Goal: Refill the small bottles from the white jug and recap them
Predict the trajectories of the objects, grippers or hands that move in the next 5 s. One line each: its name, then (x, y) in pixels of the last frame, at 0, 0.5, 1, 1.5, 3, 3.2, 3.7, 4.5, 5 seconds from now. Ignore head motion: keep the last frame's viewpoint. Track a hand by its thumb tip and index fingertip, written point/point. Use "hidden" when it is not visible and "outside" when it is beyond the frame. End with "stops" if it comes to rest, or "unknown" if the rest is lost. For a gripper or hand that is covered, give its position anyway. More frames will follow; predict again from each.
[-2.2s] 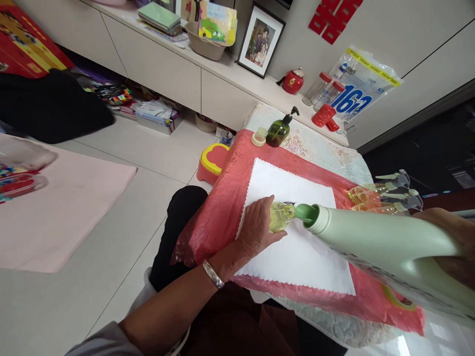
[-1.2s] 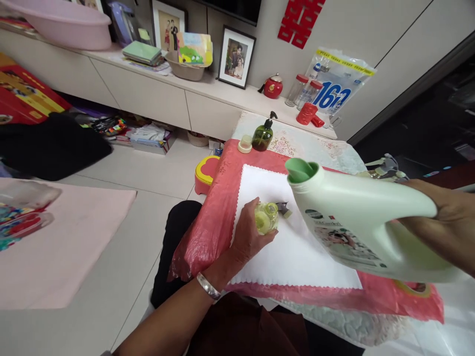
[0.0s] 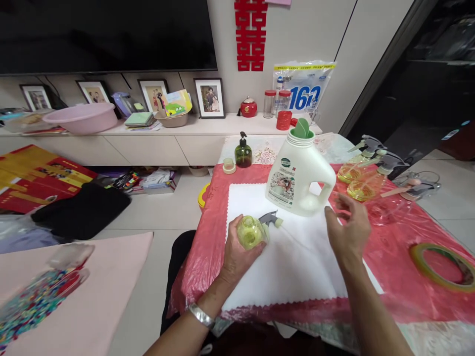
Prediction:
round clear yellow bottle: (250, 232) (251, 232) (252, 233) (252, 233) (248, 239) (246, 239) (247, 241) stops
grey and pale green spray head: (270, 219) (271, 218) (348, 190) (267, 200) (257, 223) (253, 221) (252, 223) (247, 224) (248, 220)
left hand: (260, 243)/(241, 217) (262, 244)/(243, 217) (262, 244)/(244, 218) (263, 243)/(244, 217) (248, 249)/(244, 220) (239, 238)/(243, 222) (248, 230)/(247, 219) (251, 227)/(248, 221) (246, 225)/(245, 222)
right hand: (327, 206)/(334, 193) (276, 224)/(278, 224) (320, 200)/(319, 189) (256, 206)/(253, 191) (252, 227)/(247, 217) (252, 228)/(248, 218) (251, 230)/(249, 217) (256, 227)/(248, 225) (253, 230)/(249, 218)

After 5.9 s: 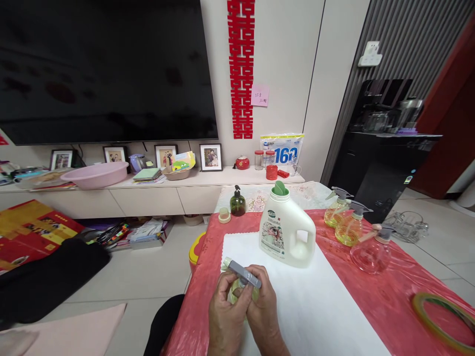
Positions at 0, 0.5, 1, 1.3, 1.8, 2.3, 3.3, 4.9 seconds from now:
round clear yellow bottle: (241, 293) (243, 298) (244, 300) (242, 294) (242, 291) (238, 290) (243, 300) (396, 290)
grey and pale green spray head: (241, 274) (244, 273) (241, 271) (239, 270) (241, 270) (238, 269) (241, 269) (414, 268)
left hand: (247, 283)/(241, 277) (244, 284)/(245, 274) (238, 283)/(240, 276) (249, 283)/(238, 274) stops
right hand: (246, 286)/(246, 274) (250, 283)/(242, 267) (249, 286)/(246, 275) (246, 287)/(247, 279) (249, 287)/(245, 280) (245, 286)/(239, 271) (234, 310)/(253, 269) (422, 300)/(433, 290)

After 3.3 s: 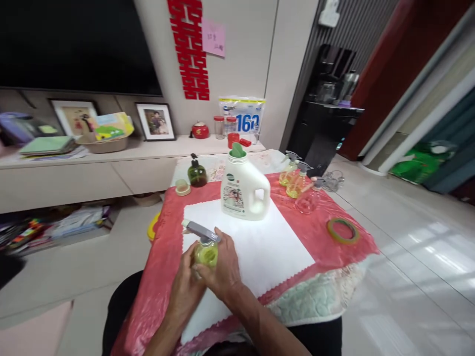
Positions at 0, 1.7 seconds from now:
round clear yellow bottle: (206, 257) (320, 221)
grey and pale green spray head: (201, 232) (332, 205)
right hand: (199, 267)/(215, 230) (333, 224)/(340, 216)

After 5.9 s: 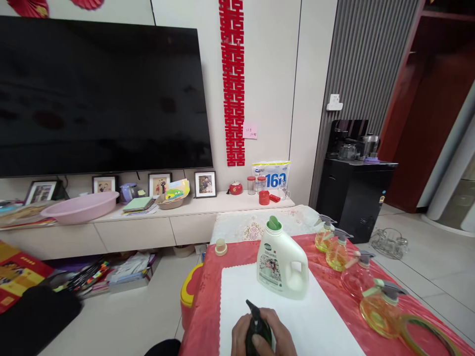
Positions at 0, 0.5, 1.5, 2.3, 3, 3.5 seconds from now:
large white detergent jug: (282, 263) (282, 263) (282, 263) (293, 262) (325, 329) (321, 330)
black pump head: hidden (276, 299) (284, 328) stops

